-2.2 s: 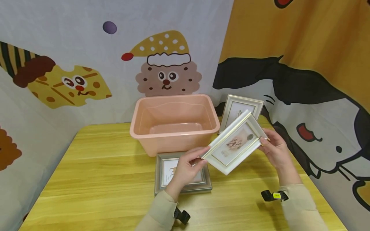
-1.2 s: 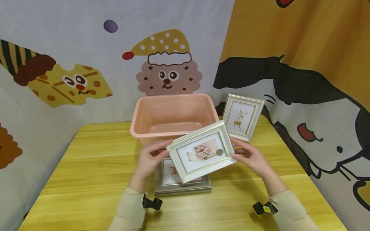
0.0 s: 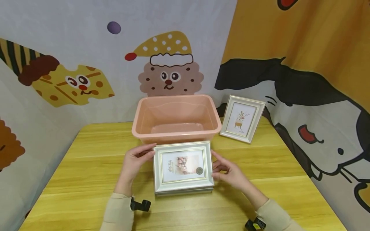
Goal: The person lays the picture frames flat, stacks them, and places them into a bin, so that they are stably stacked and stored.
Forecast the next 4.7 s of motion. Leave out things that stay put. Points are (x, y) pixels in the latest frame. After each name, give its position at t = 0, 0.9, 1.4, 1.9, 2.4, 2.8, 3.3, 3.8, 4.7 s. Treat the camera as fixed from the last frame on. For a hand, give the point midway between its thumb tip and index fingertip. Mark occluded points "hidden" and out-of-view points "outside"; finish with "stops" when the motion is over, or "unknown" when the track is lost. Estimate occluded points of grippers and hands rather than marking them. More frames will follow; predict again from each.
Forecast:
left hand: (155, 150) (157, 155) stops
right hand: (213, 164) (211, 166) (211, 167) (211, 167) (211, 167) (211, 167) (211, 167) (211, 166) (230, 153)

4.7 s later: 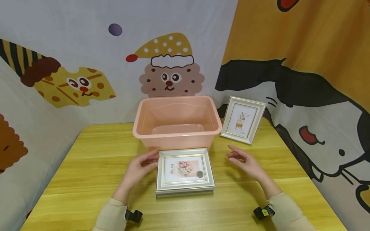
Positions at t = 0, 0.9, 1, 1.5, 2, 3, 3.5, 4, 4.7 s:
white picture frame with deer print: (243, 120) (243, 120) (243, 120) (243, 120) (243, 120) (246, 128) (257, 137) (261, 144) (254, 147)
left hand: (158, 158) (176, 158) (179, 158) (192, 159) (200, 161) (217, 161) (220, 154) (223, 148) (230, 153)
right hand: (231, 153) (258, 132) (261, 128) (267, 111) (264, 105) (268, 115) (283, 125) (285, 130) (275, 130)

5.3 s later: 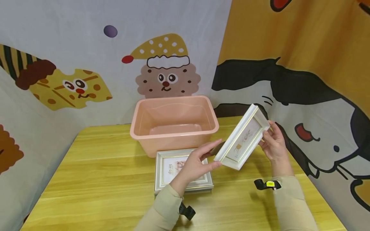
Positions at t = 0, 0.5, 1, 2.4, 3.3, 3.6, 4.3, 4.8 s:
white picture frame with deer print: (243, 137) (240, 136) (237, 136) (209, 148) (188, 163) (185, 164) stops
left hand: (223, 153) (220, 152) (215, 152) (179, 145) (158, 148) (154, 147) (155, 152) (156, 154)
right hand: (267, 127) (265, 127) (263, 128) (239, 140) (219, 156) (215, 159) (212, 161) (210, 162)

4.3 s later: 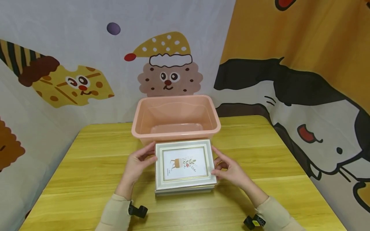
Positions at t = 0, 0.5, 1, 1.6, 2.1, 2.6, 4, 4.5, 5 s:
left hand: (156, 151) (158, 153) (158, 153) (158, 153) (151, 157) (145, 162) (151, 163) (160, 163) (160, 164)
right hand: (213, 160) (211, 161) (211, 161) (210, 162) (215, 160) (224, 155) (218, 157) (213, 158) (212, 158)

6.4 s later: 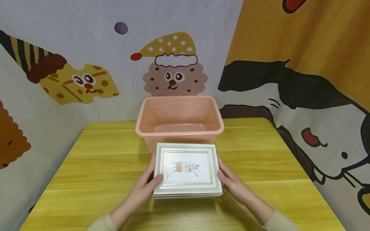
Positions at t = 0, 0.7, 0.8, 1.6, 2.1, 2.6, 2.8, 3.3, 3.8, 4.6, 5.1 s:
white picture frame with pink flower print: hidden hidden hidden (184, 100) (183, 102) (181, 107) (181, 109) (181, 112) (180, 113) hidden hidden
white picture frame with deer print: (187, 168) (190, 148) (191, 141) (184, 91) (182, 94) (181, 101) (181, 103) (180, 106) (179, 107) (180, 115) (181, 126)
silver-gray picture frame: hidden hidden hidden (184, 106) (182, 107) (181, 113) (181, 114) (181, 117) (180, 118) hidden hidden
left hand: (159, 163) (154, 140) (154, 135) (151, 81) (155, 87) (156, 95) (155, 98) (156, 100) (157, 101) (161, 108) (157, 105)
right hand: (218, 162) (231, 138) (232, 132) (220, 82) (212, 87) (209, 95) (209, 97) (206, 100) (203, 100) (203, 102) (202, 102)

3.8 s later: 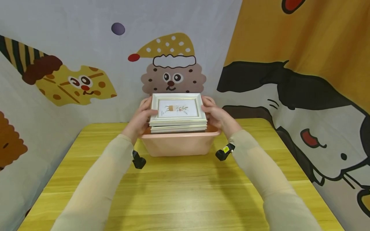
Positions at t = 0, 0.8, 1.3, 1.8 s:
white picture frame with deer print: (177, 108) (178, 116) (180, 128) (180, 128)
right hand: (202, 101) (201, 103) (200, 103) (198, 113)

